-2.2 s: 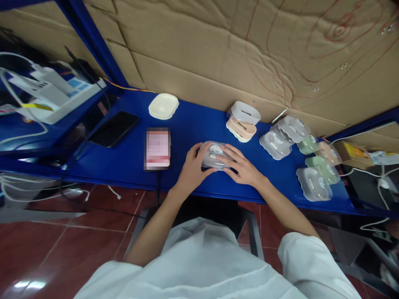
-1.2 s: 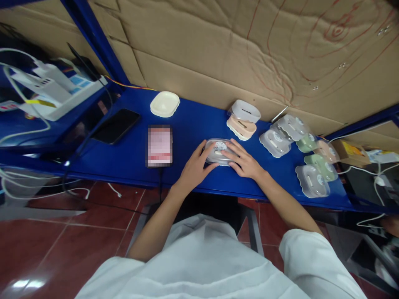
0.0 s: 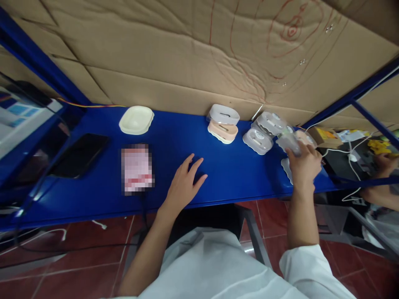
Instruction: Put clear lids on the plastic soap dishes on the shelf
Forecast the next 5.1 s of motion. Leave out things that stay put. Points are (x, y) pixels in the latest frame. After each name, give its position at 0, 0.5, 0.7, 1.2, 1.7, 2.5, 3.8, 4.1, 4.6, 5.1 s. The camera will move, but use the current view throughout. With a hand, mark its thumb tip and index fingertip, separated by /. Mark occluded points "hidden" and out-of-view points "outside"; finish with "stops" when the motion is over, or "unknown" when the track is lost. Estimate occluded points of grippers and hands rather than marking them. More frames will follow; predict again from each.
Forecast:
grey slotted soap dish: (289, 144) (279, 149) stops
clear lid with sticker: (289, 140) (280, 145) stops
grey slotted soap dish: (224, 114) (224, 114) (224, 114) (224, 114) (225, 112) (199, 161) (187, 156) stops
peach slotted soap dish: (223, 129) (223, 129) (223, 129) (223, 129) (223, 129) (226, 132) (256, 164) (210, 176) (212, 180) (215, 179)
cream soap dish base: (221, 138) (221, 138) (221, 138) (221, 138) (221, 138) (221, 138) (219, 180) (210, 191) hidden hidden
clear lid with sticker: hidden hidden hidden hidden hidden (223, 121) (223, 121) (223, 121) (216, 122) (225, 166)
grey slotted soap dish: (287, 169) (287, 169) (287, 169) (294, 167) (299, 168) stops
clear lid with sticker: (298, 176) (298, 176) (297, 171) (296, 164) (302, 166) stops
left hand: (205, 175)/(202, 160) (204, 175)/(204, 164) (204, 175)/(203, 164) (204, 175)/(205, 166) (216, 156)/(218, 144) (195, 174)/(196, 170) (214, 194)/(224, 190) (205, 196)/(211, 186) (206, 196)/(210, 189) (210, 192)/(211, 172)
right hand: (288, 148)/(299, 141) (275, 146)/(280, 143) (295, 160)/(301, 154) (302, 168)/(301, 160) (227, 126)/(227, 120) (232, 136)/(228, 135) (256, 177)/(254, 169) (220, 198)/(211, 191) (219, 129)/(219, 119) (237, 174)/(235, 165)

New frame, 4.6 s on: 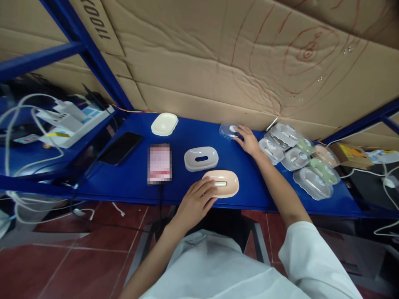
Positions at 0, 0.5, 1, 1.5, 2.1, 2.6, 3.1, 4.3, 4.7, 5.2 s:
grey slotted soap dish: (201, 158) (201, 158) (201, 158) (201, 158) (201, 158) (209, 162) (209, 163) (215, 161) (215, 160) (212, 165)
peach slotted soap dish: (221, 183) (224, 181) (225, 183) (229, 183) (311, 142) stops
clear lid with sticker: (231, 130) (235, 168) (227, 178) (232, 179) (312, 138) stops
left hand: (214, 197)/(219, 192) (218, 194)/(221, 175) (219, 195)/(220, 178) (221, 195)/(225, 177) (207, 176)/(204, 163) (206, 176)/(210, 169) (189, 151)/(196, 142) (174, 176)/(167, 160) (157, 178)/(155, 171) (205, 181)/(204, 166)
right hand: (233, 137)/(234, 128) (245, 181)/(245, 171) (234, 198)/(233, 185) (236, 197)/(234, 182) (304, 148)/(321, 140) (261, 150)/(258, 140) (218, 182)/(212, 166) (220, 174)/(209, 168) (219, 175)/(210, 168) (219, 178)/(210, 172)

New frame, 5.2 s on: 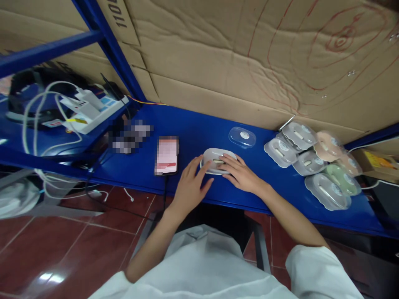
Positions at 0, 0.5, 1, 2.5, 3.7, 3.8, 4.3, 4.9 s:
grey slotted soap dish: (219, 161) (218, 164) (219, 167) (219, 162) (212, 144) stops
clear lid with sticker: (242, 137) (242, 137) (239, 147) (216, 157) (208, 137) (208, 138) (204, 130) (199, 118)
grey slotted soap dish: (280, 152) (280, 152) (280, 152) (273, 148) (242, 143) (242, 143) (242, 148) (239, 144)
clear lid with sticker: (282, 148) (282, 148) (282, 148) (276, 145) (243, 139) (242, 139) (245, 138) (248, 130)
left hand: (210, 177)/(210, 161) (213, 177)/(214, 167) (214, 179)/(212, 165) (212, 171)/(215, 156) (205, 150)/(209, 140) (205, 150)/(209, 140) (202, 140)/(205, 134) (208, 156)/(213, 151)
right hand: (225, 175)/(216, 169) (225, 176)/(215, 168) (239, 155)/(240, 143) (263, 146)/(261, 140) (245, 154)/(246, 139) (245, 154)/(246, 140) (251, 148)/(252, 137) (239, 155)/(236, 146)

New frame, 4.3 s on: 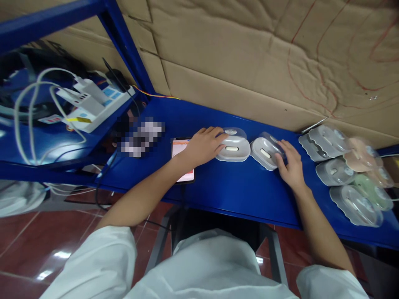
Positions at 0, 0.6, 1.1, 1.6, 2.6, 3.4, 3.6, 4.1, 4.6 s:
grey slotted soap dish: (232, 149) (233, 150) (235, 146) (233, 142) (230, 139) (232, 124) stops
cream soap dish base: hidden hidden (232, 162) (232, 162) (232, 162) (230, 148) (228, 146) (225, 145) (224, 146)
clear lid with sticker: (230, 135) (224, 120) stops
peach slotted soap dish: (360, 156) (360, 156) (360, 156) (360, 156) (360, 156) (360, 156) (360, 156) (360, 156) (353, 150)
clear lid with sticker: (364, 152) (364, 152) (364, 152) (364, 152) (364, 152) (364, 152) (364, 152) (364, 152) (356, 145)
grey slotted soap dish: (266, 154) (265, 151) (267, 147) (268, 170) stops
clear lid with sticker: (272, 145) (278, 136) (278, 136) (278, 136) hidden hidden hidden hidden hidden
grey slotted soap dish: (328, 141) (328, 141) (328, 141) (326, 138) (275, 140) (250, 133) stops
clear lid with sticker: (332, 137) (332, 137) (332, 137) (331, 135) (289, 137) (289, 137) (289, 137) (289, 137) hidden
grey slotted soap dish: (311, 147) (311, 147) (311, 147) (311, 147) (311, 147) (307, 143) (306, 146) (304, 142) (293, 131)
clear lid with sticker: hidden hidden hidden hidden (315, 143) (308, 138) (308, 141) (324, 148) (324, 148)
left hand: (223, 145)/(227, 138) (229, 162)/(234, 157) (230, 154)/(234, 152) (225, 144)/(229, 141) (224, 146)/(224, 144) (222, 153)/(235, 143) (223, 155)/(233, 147) (223, 152)/(227, 148) (224, 155)/(230, 149)
right hand: (277, 156)/(278, 143) (262, 162)/(259, 152) (267, 161)/(262, 150) (320, 143)/(346, 132) (274, 153)/(272, 143) (300, 150)/(313, 139) (311, 146)/(312, 139) (298, 148)/(300, 143) (333, 150)/(359, 142)

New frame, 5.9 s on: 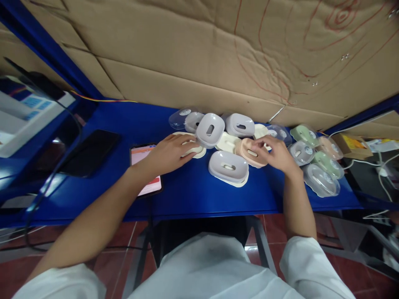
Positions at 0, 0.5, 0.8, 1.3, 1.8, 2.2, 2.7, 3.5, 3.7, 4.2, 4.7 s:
grey slotted soap dish: (300, 154) (300, 154) (300, 154) (300, 154) (291, 153) (304, 131) (277, 133) stops
clear lid with sticker: (303, 151) (303, 151) (303, 145) (302, 135) (264, 133) (264, 133) hidden hidden hidden hidden hidden
peach slotted soap dish: (253, 152) (254, 130) (246, 123) stops
green slotted soap dish: (304, 136) (304, 136) (304, 136) (304, 136) (304, 136) (302, 135) (301, 135) (294, 137) (294, 137) (295, 136) (279, 121)
clear lid with sticker: (307, 133) (307, 133) (307, 133) (307, 133) (307, 133) (306, 132) (305, 132) (303, 127) (269, 127) hidden hidden
left hand: (194, 151)/(199, 148) (189, 146)/(191, 143) (191, 149)/(194, 146) (192, 149)/(194, 147) stops
right hand: (252, 149)/(251, 147) (259, 141)/(252, 134) (278, 143)/(293, 134) (295, 133)/(300, 131) (278, 151)/(289, 147) (296, 136)/(297, 130) (297, 142)/(306, 135) (305, 132)/(307, 127) (285, 132)/(290, 120) (289, 141)/(291, 138) (288, 131)/(294, 119)

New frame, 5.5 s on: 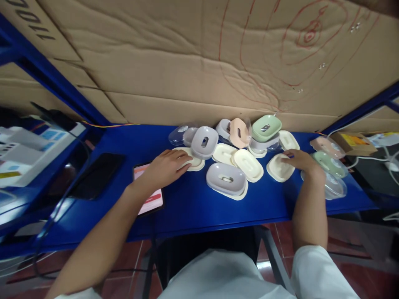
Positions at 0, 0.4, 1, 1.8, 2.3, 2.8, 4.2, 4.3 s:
grey slotted soap dish: (226, 179) (226, 179) (226, 179) (226, 179) (226, 179) (226, 179) (216, 178) (216, 178)
cream soap dish base: (281, 167) (282, 148) (198, 129) stops
cream soap dish base: (289, 141) (289, 141) (284, 139) (282, 112) (214, 128) stops
grey slotted soap dish: (334, 188) (334, 188) (334, 188) (334, 188) (334, 188) (314, 181) (283, 177) (287, 177)
clear lid with sticker: (337, 185) (337, 185) (337, 185) (337, 185) (337, 185) (318, 178) (225, 155) (225, 155)
left hand: (189, 164)/(192, 161) (189, 163)/(192, 161) (189, 163)/(195, 158) (188, 161)/(191, 158) (190, 164)/(195, 161) (191, 165)/(195, 161) (202, 187)/(200, 182) (201, 186)/(199, 182)
right hand: (280, 158)/(281, 156) (282, 145)/(281, 142) (288, 131)/(291, 124) (281, 126)/(280, 116) (247, 138)/(243, 130) (309, 183)/(327, 174) (277, 184)/(279, 174) (285, 186)/(286, 175)

